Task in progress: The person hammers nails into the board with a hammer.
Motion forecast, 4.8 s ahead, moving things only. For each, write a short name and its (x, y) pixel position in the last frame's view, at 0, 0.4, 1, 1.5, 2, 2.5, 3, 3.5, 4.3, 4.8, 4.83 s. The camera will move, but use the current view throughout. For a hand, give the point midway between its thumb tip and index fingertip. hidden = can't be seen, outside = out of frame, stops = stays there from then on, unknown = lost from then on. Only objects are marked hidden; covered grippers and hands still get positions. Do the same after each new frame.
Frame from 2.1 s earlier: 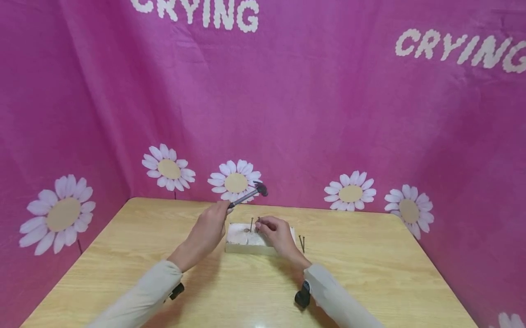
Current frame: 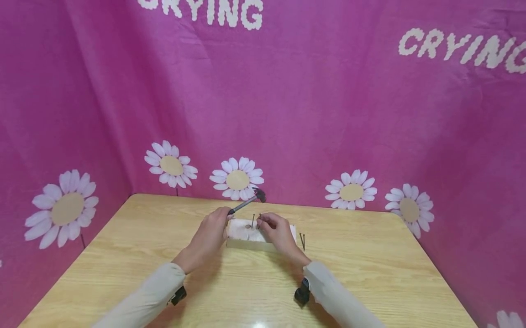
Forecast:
small claw hammer: (243, 205) (242, 209) (231, 210) (234, 218) (233, 218) (232, 221) (231, 216) (234, 211) (240, 207) (245, 214) (245, 214)
dark metal nail: (301, 241) (301, 241) (301, 241) (301, 241) (302, 239) (302, 238) (293, 220) (276, 218) (265, 222) stops
left hand: (237, 218) (238, 221) (243, 224) (243, 230) (243, 235) (238, 236) (229, 232) (229, 223) (235, 218) stops
right hand: (261, 218) (263, 217) (298, 219) (309, 233) (305, 236) (306, 233) (295, 216) (278, 215) (268, 217) stops

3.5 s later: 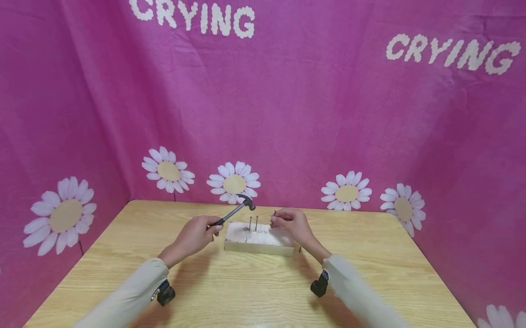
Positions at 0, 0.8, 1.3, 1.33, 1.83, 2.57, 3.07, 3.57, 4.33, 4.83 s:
small claw hammer: (232, 214) (237, 210) (243, 217) (243, 217) (243, 202) (246, 211) (246, 194) (248, 215) (245, 209) (246, 201)
dark metal nail: (274, 220) (263, 223) stops
left hand: (227, 226) (233, 221) (232, 220) (232, 220) (234, 215) (238, 219) (237, 209) (235, 217) stops
right hand: (275, 217) (265, 219) (265, 221) stops

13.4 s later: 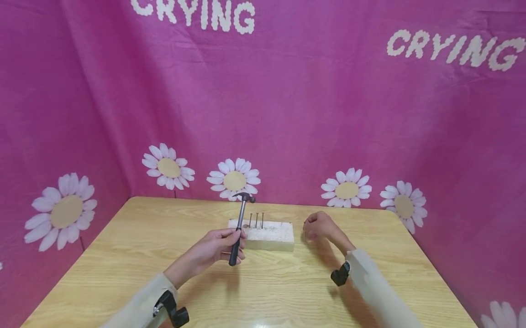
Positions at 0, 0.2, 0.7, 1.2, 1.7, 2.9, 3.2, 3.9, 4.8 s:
small claw hammer: (241, 220) (242, 222) (238, 220) (238, 215) (239, 208) (250, 201) (255, 206) (256, 205) (252, 198)
dark metal nail: (304, 230) (299, 223) (280, 217) (270, 219) stops
left hand: (249, 233) (248, 235) (238, 234) (236, 228) (234, 218) (244, 211) stops
right hand: (305, 226) (300, 217) (282, 209) (273, 214) (272, 213) (272, 217) stops

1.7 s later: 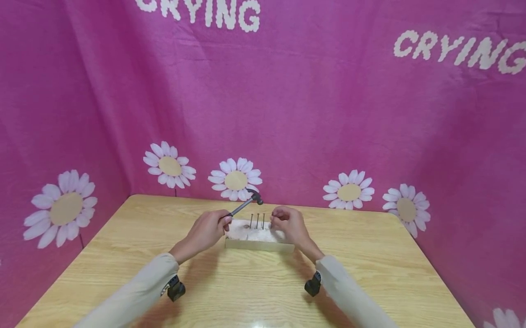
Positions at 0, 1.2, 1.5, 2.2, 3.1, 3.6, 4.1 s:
small claw hammer: (240, 209) (252, 202) (256, 207) (257, 206) (253, 199) (254, 204) (256, 202)
left hand: (235, 219) (245, 212) (248, 212) (249, 211) (245, 209) (245, 211) (251, 215)

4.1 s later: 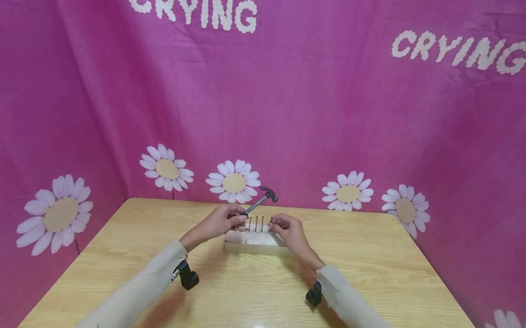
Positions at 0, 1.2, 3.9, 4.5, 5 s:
small claw hammer: (255, 205) (244, 201) hidden (226, 213) (211, 226)

